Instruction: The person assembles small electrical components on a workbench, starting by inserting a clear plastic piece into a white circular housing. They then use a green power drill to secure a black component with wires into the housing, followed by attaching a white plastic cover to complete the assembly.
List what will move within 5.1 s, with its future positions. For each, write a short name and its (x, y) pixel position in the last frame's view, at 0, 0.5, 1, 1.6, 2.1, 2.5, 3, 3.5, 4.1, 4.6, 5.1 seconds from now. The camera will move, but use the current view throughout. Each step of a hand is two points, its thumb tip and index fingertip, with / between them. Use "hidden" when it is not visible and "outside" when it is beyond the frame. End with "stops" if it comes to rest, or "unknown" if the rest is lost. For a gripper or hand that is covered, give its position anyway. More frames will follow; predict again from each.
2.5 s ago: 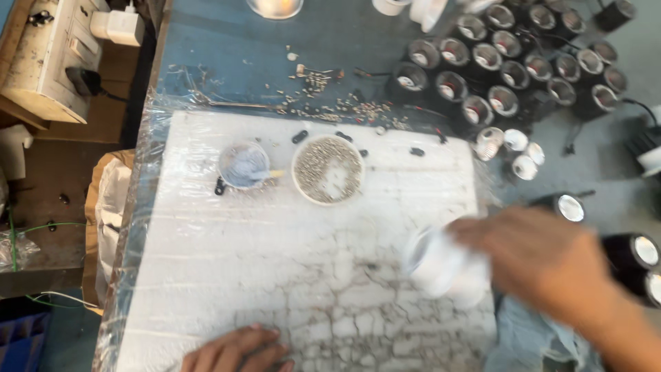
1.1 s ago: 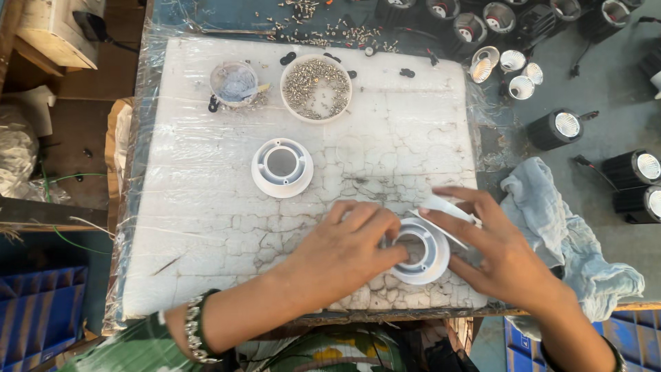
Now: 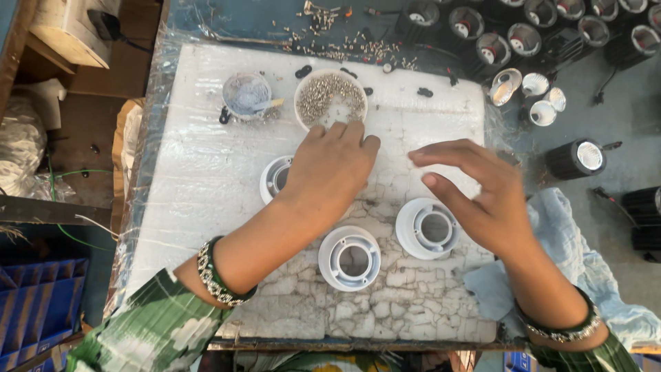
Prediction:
clear plastic disc: hidden (389, 182) (395, 187) (400, 179) (404, 186) (405, 185) (405, 182) (406, 178) (406, 185) stops
left hand: (357, 174)/(364, 154) (382, 175)/(378, 165) (389, 175)/(394, 164) (399, 188)/(410, 157) (398, 194)/(414, 164) (399, 193)/(414, 166) (400, 190)/(416, 159) (398, 182)/(414, 165) (400, 191)/(415, 168) stops
right hand: (425, 179)/(419, 162) (413, 197)/(405, 192) (411, 198)/(405, 192) (414, 194)/(410, 184) (415, 198)/(408, 186) (416, 196)/(408, 183) (417, 192)/(410, 183) (396, 209)/(429, 164) (395, 204)/(419, 169) (397, 205)/(416, 179) (395, 202)/(423, 170)

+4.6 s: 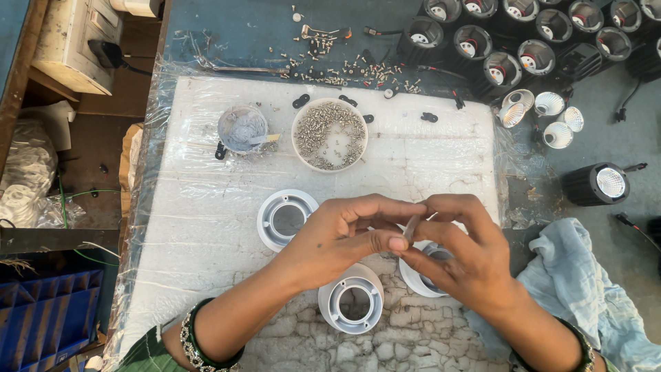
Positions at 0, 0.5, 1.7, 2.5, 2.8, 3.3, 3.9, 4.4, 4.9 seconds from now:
clear plastic disc: (410, 229) (411, 231) (414, 234) (409, 216) (410, 217) (412, 230) (410, 235) (408, 218) (415, 233)
left hand: (402, 242)/(418, 213) (403, 245)/(421, 213) (404, 250)/(422, 216) (400, 241)/(420, 210) (403, 242)/(424, 212) (408, 255)/(428, 218) (408, 260)/(421, 219) (398, 242)/(408, 199) (404, 258)/(417, 218)
right hand: (398, 248)/(417, 224) (397, 246)/(424, 216) (405, 244)/(428, 228) (419, 236)/(415, 227) (419, 236)/(415, 225) (421, 239)/(421, 229) (428, 230)/(430, 226) (442, 217)/(437, 206) (427, 227)/(427, 224)

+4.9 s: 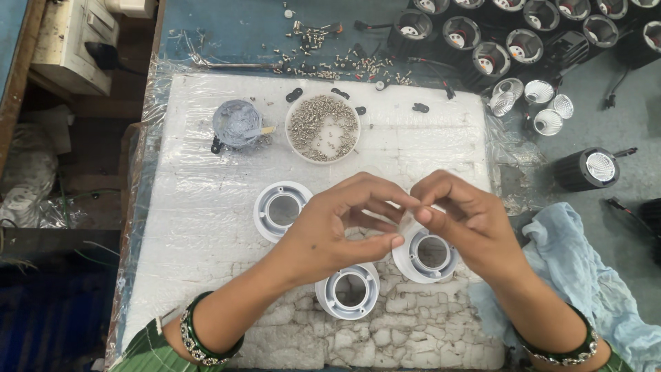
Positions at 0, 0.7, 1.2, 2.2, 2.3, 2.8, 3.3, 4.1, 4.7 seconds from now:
clear plastic disc: (408, 221) (420, 197) (417, 211) (408, 209) (406, 209) (402, 210) stops
left hand: (397, 244)/(409, 206) (374, 208)/(359, 180) (377, 208)/(384, 184) (397, 231)/(402, 191) (399, 234)/(407, 193) (400, 238)/(412, 204) stops
right hand: (420, 216)/(420, 213) (451, 187)/(448, 190) (428, 209)/(414, 207) (415, 216)/(410, 212) (417, 218)/(411, 213) (416, 222)/(411, 215) (417, 225)/(411, 214) (419, 227)/(413, 221) (415, 232)/(411, 224)

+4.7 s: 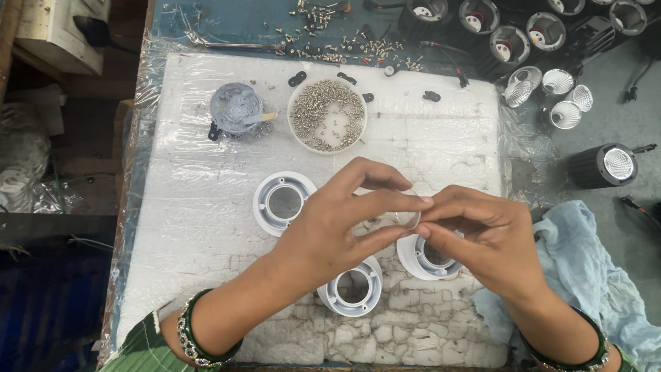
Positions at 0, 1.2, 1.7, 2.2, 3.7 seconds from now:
clear plastic disc: (409, 212) (418, 239) (422, 241) (401, 213) (455, 257)
left hand: (408, 239)/(426, 204) (410, 260)/(434, 223) (416, 267)/(436, 224) (400, 241)/(411, 191) (433, 271)/(442, 247)
right hand: (425, 232)/(421, 224) (435, 248)/(430, 239) (437, 244)/(437, 235) (480, 216)/(476, 212) (508, 162)/(511, 162)

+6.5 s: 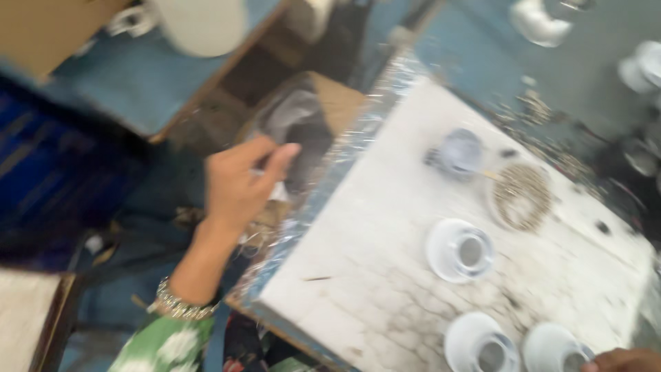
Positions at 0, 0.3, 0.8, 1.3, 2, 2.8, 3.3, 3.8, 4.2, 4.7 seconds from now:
clear plastic disc: hidden hidden hidden (592, 337) (557, 310) (558, 313) (559, 315) (557, 316) (559, 317) (566, 313)
left hand: (295, 150)/(278, 161) (517, 286)/(495, 263) (503, 266)/(521, 260) (604, 370)/(645, 343) (563, 325)/(595, 300) (566, 329)/(606, 307) (565, 329)/(604, 308) (565, 331)/(602, 310) (569, 336)/(602, 313) (569, 325)/(588, 301)
right hand: (601, 360)/(617, 346) outside outside (581, 359)/(576, 348) (546, 323)/(540, 317) (547, 323)/(536, 315) (550, 326)/(540, 320) (547, 327)/(540, 320) (549, 330)/(540, 320) (571, 332)/(569, 319)

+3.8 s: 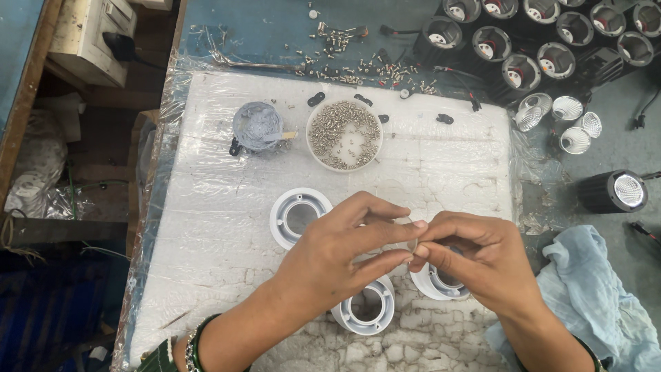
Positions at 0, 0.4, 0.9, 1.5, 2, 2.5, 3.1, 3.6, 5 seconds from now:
left hand: (407, 260)/(422, 225) (408, 264)/(422, 228) (403, 255)/(419, 218) (411, 263)/(425, 226) (411, 264)/(425, 225) (408, 261)/(426, 226) (405, 258)/(428, 231) (404, 254)/(423, 225) (399, 248)/(424, 225)

